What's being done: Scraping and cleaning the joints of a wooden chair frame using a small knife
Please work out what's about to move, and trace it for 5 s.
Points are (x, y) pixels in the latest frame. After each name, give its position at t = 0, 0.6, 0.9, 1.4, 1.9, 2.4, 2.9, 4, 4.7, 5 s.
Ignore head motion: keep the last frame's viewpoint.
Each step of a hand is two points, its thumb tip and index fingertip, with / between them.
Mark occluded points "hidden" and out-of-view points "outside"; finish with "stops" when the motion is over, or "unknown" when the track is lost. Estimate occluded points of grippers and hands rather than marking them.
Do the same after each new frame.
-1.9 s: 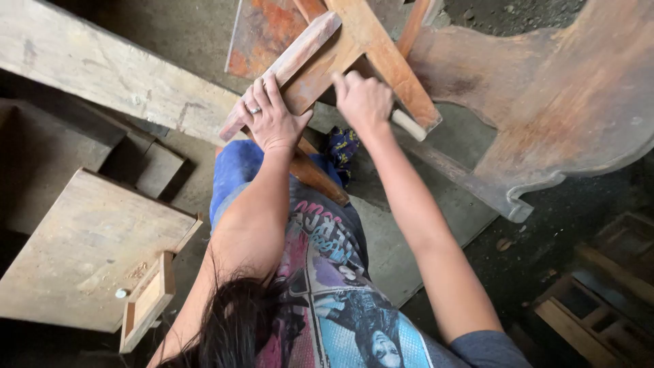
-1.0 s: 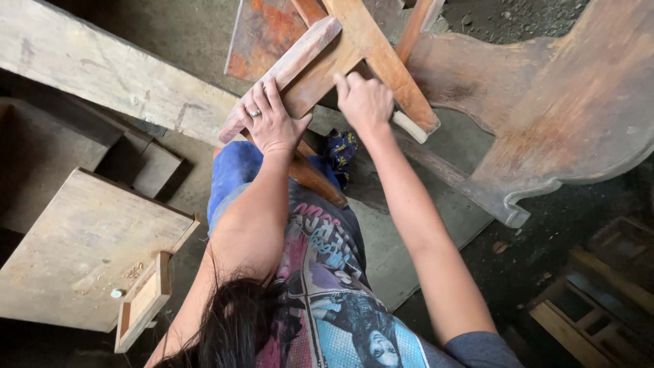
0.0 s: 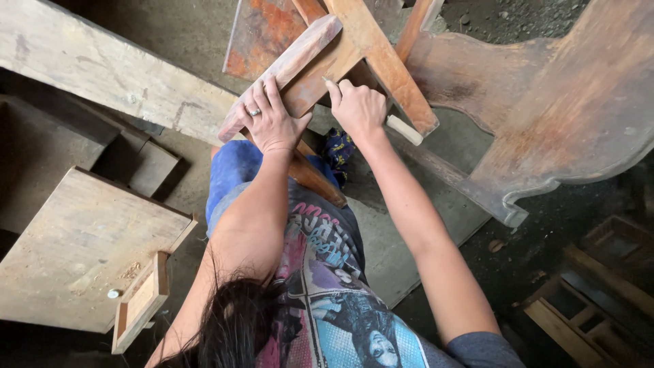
small knife with pale wooden handle: (373, 110) (381, 108) (382, 105) (383, 106) (385, 106) (391, 101) (381, 108) (385, 107) (377, 111) (381, 111)
right hand: (329, 83)/(346, 96) (341, 71)/(351, 98) (343, 70)/(356, 88) (346, 69)/(357, 93) (346, 69)/(354, 96) (350, 61)/(360, 90) (337, 74)/(350, 92) (346, 65)/(357, 94) (337, 74)/(348, 91) (341, 73)/(351, 93)

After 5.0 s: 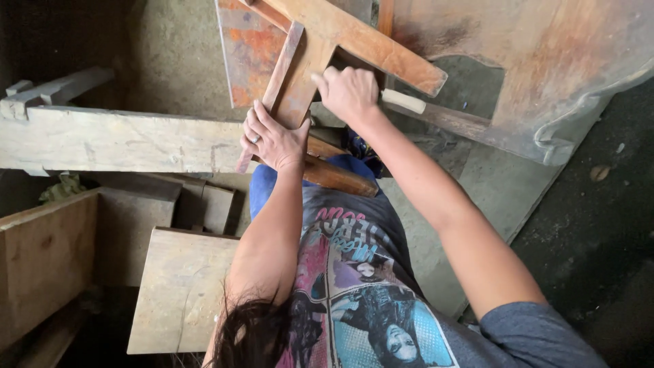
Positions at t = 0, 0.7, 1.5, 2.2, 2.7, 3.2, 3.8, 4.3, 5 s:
right hand: (313, 73)/(333, 86) (310, 72)/(334, 90) (313, 74)/(335, 82) (306, 71)/(329, 87) (306, 74)/(331, 92) (310, 68)/(332, 89) (306, 78)/(326, 85) (305, 77)/(330, 90) (301, 87)/(321, 93)

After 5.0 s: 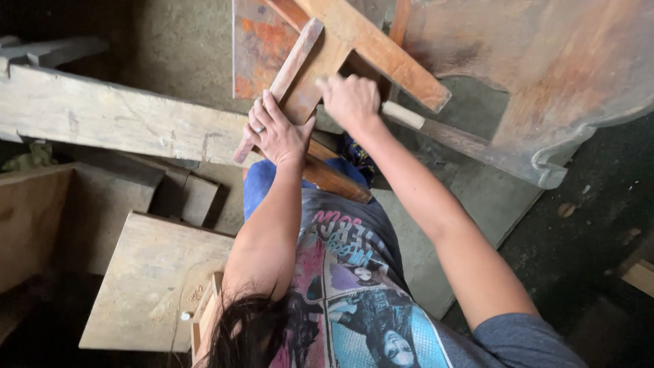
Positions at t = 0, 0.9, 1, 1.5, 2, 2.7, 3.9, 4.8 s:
small knife with pale wooden handle: (370, 102) (382, 106) (383, 134) (372, 136) (383, 71) (379, 98) (381, 103) (352, 144)
left hand: (313, 117)/(265, 93) (313, 120)/(268, 94) (316, 117)/(269, 92) (318, 145)/(272, 109) (308, 157)/(268, 120) (308, 157)/(266, 118) (308, 154)/(267, 114) (338, 144)/(351, 124)
right hand: (317, 84)/(335, 94) (383, 67)/(374, 86) (394, 88)/(381, 94) (371, 130)/(364, 118) (385, 68)/(385, 79) (365, 96)/(377, 103) (368, 105)/(379, 110) (347, 160)/(352, 135)

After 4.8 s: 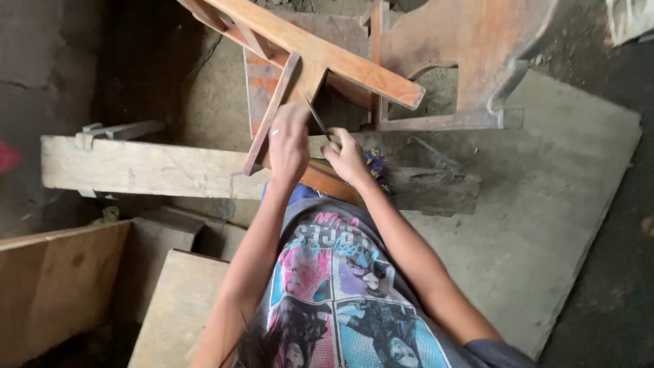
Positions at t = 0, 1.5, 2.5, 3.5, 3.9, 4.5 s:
small knife with pale wooden handle: (329, 136) (325, 90) (325, 96) (310, 131) (325, 96) (301, 145)
left hand: (304, 124)/(309, 103) (324, 84)/(323, 85) (317, 91)/(319, 93) (302, 128)/(301, 132) (325, 88)/(321, 90) (292, 137)/(293, 142)
right hand: (326, 148)/(329, 129) (328, 98)/(328, 91) (335, 100)/(332, 94) (316, 137)/(314, 132) (320, 102)/(326, 94) (304, 155)/(304, 144)

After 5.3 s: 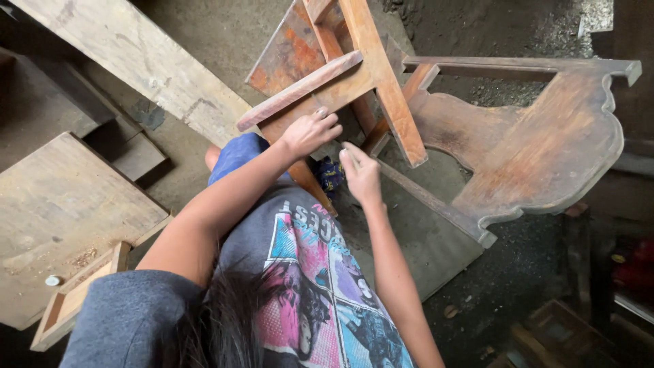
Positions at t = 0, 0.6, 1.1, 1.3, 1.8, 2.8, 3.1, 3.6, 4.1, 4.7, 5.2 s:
small knife with pale wooden handle: (338, 141) (348, 137) (357, 130) (338, 141) (349, 137) (331, 145) (362, 126) (345, 140) (354, 128) (356, 134) (343, 147)
left hand: (334, 128)/(332, 130) (346, 122)/(344, 125) (353, 119)/(350, 120) (335, 128)/(331, 131) (344, 123)/(342, 126) (325, 135)/(323, 138) (362, 121)/(360, 119) (343, 126)/(340, 128) (355, 120)/(352, 121) (355, 126)/(351, 127) (340, 136)/(335, 138)
right hand: (343, 153)/(341, 144) (353, 147)/(352, 140) (362, 142)/(360, 134) (344, 153)/(343, 145) (352, 146)/(351, 139) (337, 156)/(336, 147) (359, 142)/(368, 127) (345, 152)/(348, 139) (356, 144)/(358, 132) (354, 146)/(358, 135) (344, 156)/(345, 144)

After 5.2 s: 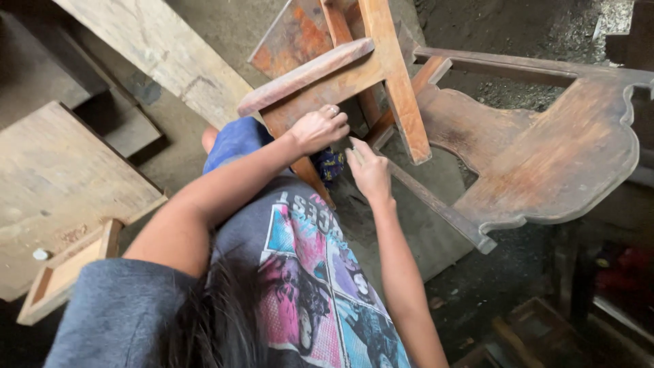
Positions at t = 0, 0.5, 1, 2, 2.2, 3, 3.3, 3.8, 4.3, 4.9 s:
small knife with pale wooden handle: (346, 139) (342, 138) (350, 133) (359, 127) (351, 130) (336, 137) (350, 129) (343, 133) (339, 133) (350, 131)
left hand: (344, 127)/(339, 129) (337, 124)/(334, 127) (348, 120)/(344, 122) (358, 115)/(356, 116) (347, 117)/(346, 119) (331, 127)/(330, 129) (346, 116)/(344, 119) (339, 120)/(338, 123) stops
right hand: (347, 149)/(349, 137) (344, 152)/(345, 139) (351, 143)/(354, 130) (359, 140)/(363, 128) (350, 141)/(353, 130) (337, 153)/(339, 140) (351, 144)/(354, 132) (345, 146)/(349, 133) (341, 149)/(344, 136) (360, 148)/(364, 146)

